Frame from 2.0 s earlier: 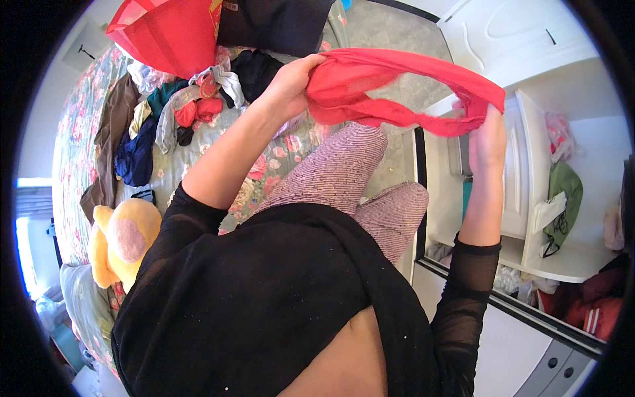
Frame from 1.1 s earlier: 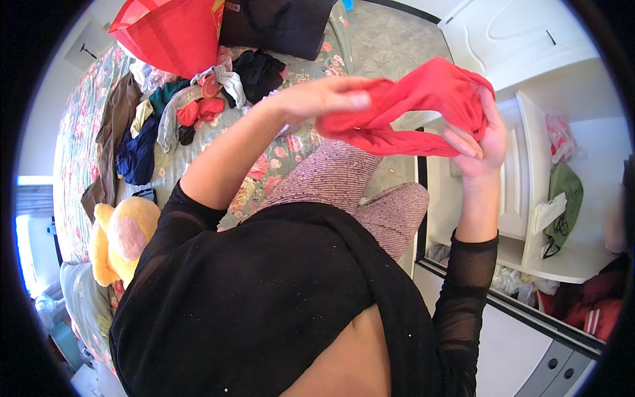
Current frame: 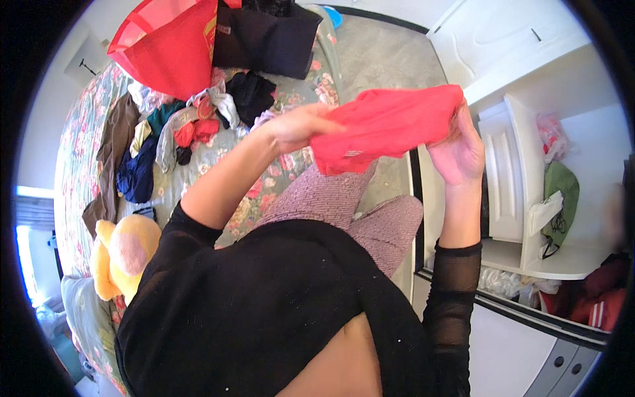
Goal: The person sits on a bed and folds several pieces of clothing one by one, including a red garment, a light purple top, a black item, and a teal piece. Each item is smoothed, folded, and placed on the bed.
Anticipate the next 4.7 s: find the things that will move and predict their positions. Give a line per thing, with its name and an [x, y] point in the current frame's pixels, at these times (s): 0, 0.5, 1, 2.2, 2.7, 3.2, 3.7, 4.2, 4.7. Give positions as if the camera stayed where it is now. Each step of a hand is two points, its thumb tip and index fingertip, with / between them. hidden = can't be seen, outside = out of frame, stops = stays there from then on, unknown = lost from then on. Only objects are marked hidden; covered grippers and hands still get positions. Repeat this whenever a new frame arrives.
red underwear: [392, 123] [396, 114] [406, 127] [384, 90] [345, 164] [343, 167] [347, 130] [344, 100] [337, 114]
left hand: [346, 125]/[359, 121] [302, 90]/[307, 81] [412, 77]/[428, 92] [397, 30]/[398, 32] [352, 92]/[343, 89] [329, 194]/[329, 179] [298, 94]/[294, 89] [250, 57]/[259, 51] [230, 87]/[250, 70]
right hand: [463, 110]/[446, 83] [483, 106]/[487, 73] [462, 94]/[450, 64] [436, 68]/[444, 77] [375, 104]/[385, 97] [360, 201]/[365, 187] [415, 133]/[416, 124] [450, 104]/[444, 97] [446, 143]/[426, 127]

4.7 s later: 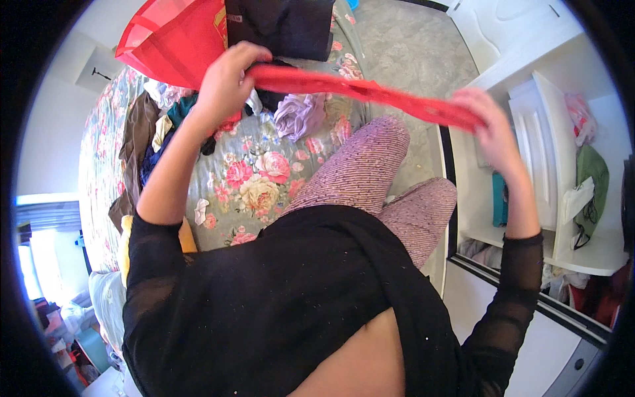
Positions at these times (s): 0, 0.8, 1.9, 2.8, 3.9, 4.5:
red underwear: [362, 92] [341, 142] [344, 157] [371, 69] [416, 111] [407, 106]
left hand: [246, 73]/[266, 54] [278, 172]/[279, 149] [342, 134]/[347, 121] [368, 65]/[363, 68] [407, 90]/[411, 78] [390, 104]/[395, 102]
right hand: [479, 121]/[457, 103] [399, 141]/[399, 133] [376, 139]/[380, 123] [399, 64]/[408, 59] [417, 63]/[410, 57] [424, 66]/[421, 65]

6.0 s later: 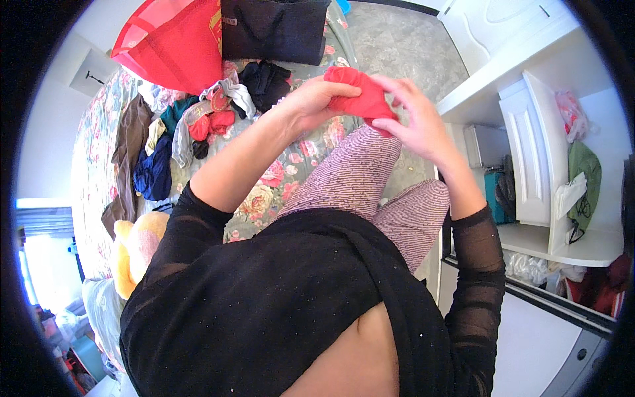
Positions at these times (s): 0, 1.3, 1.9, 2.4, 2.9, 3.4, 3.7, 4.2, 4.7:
red underwear: [362, 97] [367, 129] [359, 117] [366, 111] [369, 114] [379, 135] [375, 136] [342, 140] [214, 173]
left hand: [361, 85]/[369, 83] [357, 125]/[368, 109] [344, 100]/[363, 100] [358, 121]/[370, 113] [344, 103]/[357, 98] [364, 113]/[379, 118] [370, 124]/[375, 118] [343, 127]/[347, 123] [209, 169]/[198, 163]
right hand: [382, 119]/[378, 79] [389, 125]/[386, 86] [361, 147]/[364, 125] [368, 136]/[372, 122] [394, 116]/[388, 112] [399, 108]/[385, 103] [379, 131]/[377, 110] [367, 121]/[364, 106] [312, 121]/[301, 114]

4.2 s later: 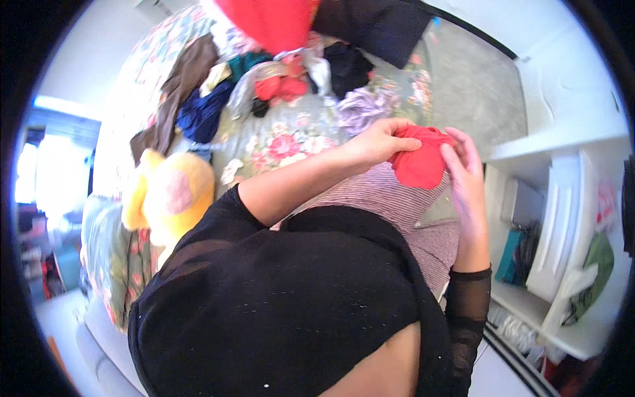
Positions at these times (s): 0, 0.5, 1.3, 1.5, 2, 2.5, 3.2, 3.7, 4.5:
red underwear: [421, 157] [270, 139] stops
light purple underwear: [365, 110] [363, 110] [453, 116] [461, 117] [414, 144] [429, 140] [440, 129] [437, 128] [458, 98]
left hand: [418, 142]/[421, 138] [261, 130]/[252, 120] [402, 107]/[412, 107] [382, 97]/[393, 95] [374, 103]/[386, 108] [428, 138]/[426, 119] [457, 96]/[455, 90] [451, 100]/[448, 99] [366, 30]/[380, 27]
right hand: [442, 145]/[443, 130] [384, 122]/[375, 111] [513, 105]/[501, 100] [533, 123]/[525, 113] [473, 131]/[474, 118] [420, 134]/[426, 118] [456, 113]/[453, 99] [463, 111]/[457, 98] [542, 129]/[546, 117]

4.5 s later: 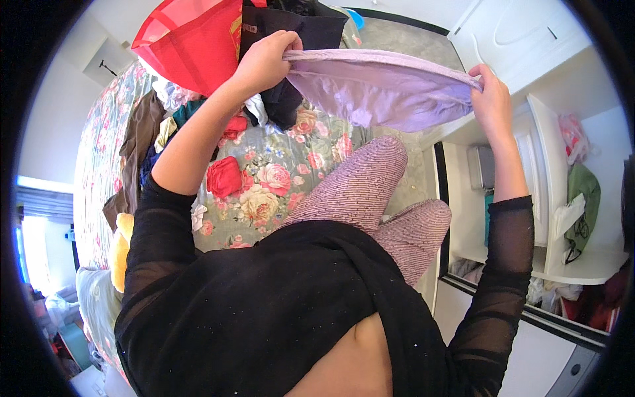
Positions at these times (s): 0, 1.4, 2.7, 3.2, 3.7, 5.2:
light purple underwear: [380, 89] [386, 97] [347, 179] [342, 183] [345, 183] [421, 112]
left hand: [282, 55]/[294, 48] [302, 40]/[313, 41] [278, 205]/[285, 204] [339, 148]/[340, 145] [357, 145]/[359, 139] [391, 114]/[410, 50]
right hand: [473, 88]/[474, 75] [478, 63]/[467, 58] [393, 228]/[389, 225] [355, 141]/[365, 143] [357, 127]/[360, 135] [485, 69]/[481, 55]

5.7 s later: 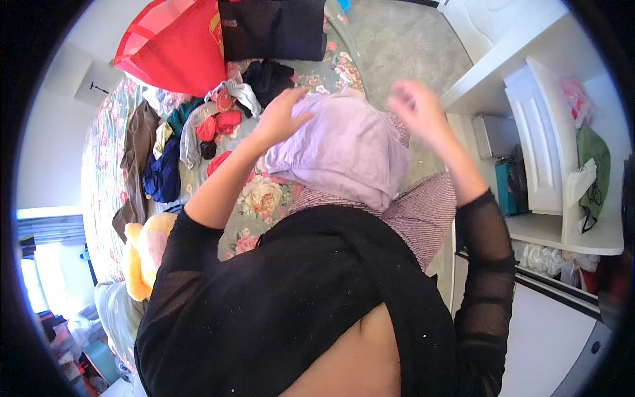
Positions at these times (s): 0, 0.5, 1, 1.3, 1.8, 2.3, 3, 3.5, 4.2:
light purple underwear: [340, 147] [339, 143] [342, 93] [354, 44] [331, 109] [335, 122] [340, 128] [336, 128] [341, 131]
left hand: [311, 115]/[306, 91] [285, 170]/[284, 158] [232, 71]/[248, 58] [237, 6]/outside [261, 132]/[266, 116] [281, 165]/[272, 144] [309, 103]/[305, 90] [305, 110]/[302, 89] [334, 95]/[342, 89]
right hand: [392, 100]/[397, 90] [382, 183]/[384, 168] [469, 91]/[462, 82] [465, 27]/[457, 22] [413, 141]/[402, 135] [394, 169]/[395, 163] [362, 81]/[365, 67] [368, 122]/[366, 117] [362, 98]/[358, 91]

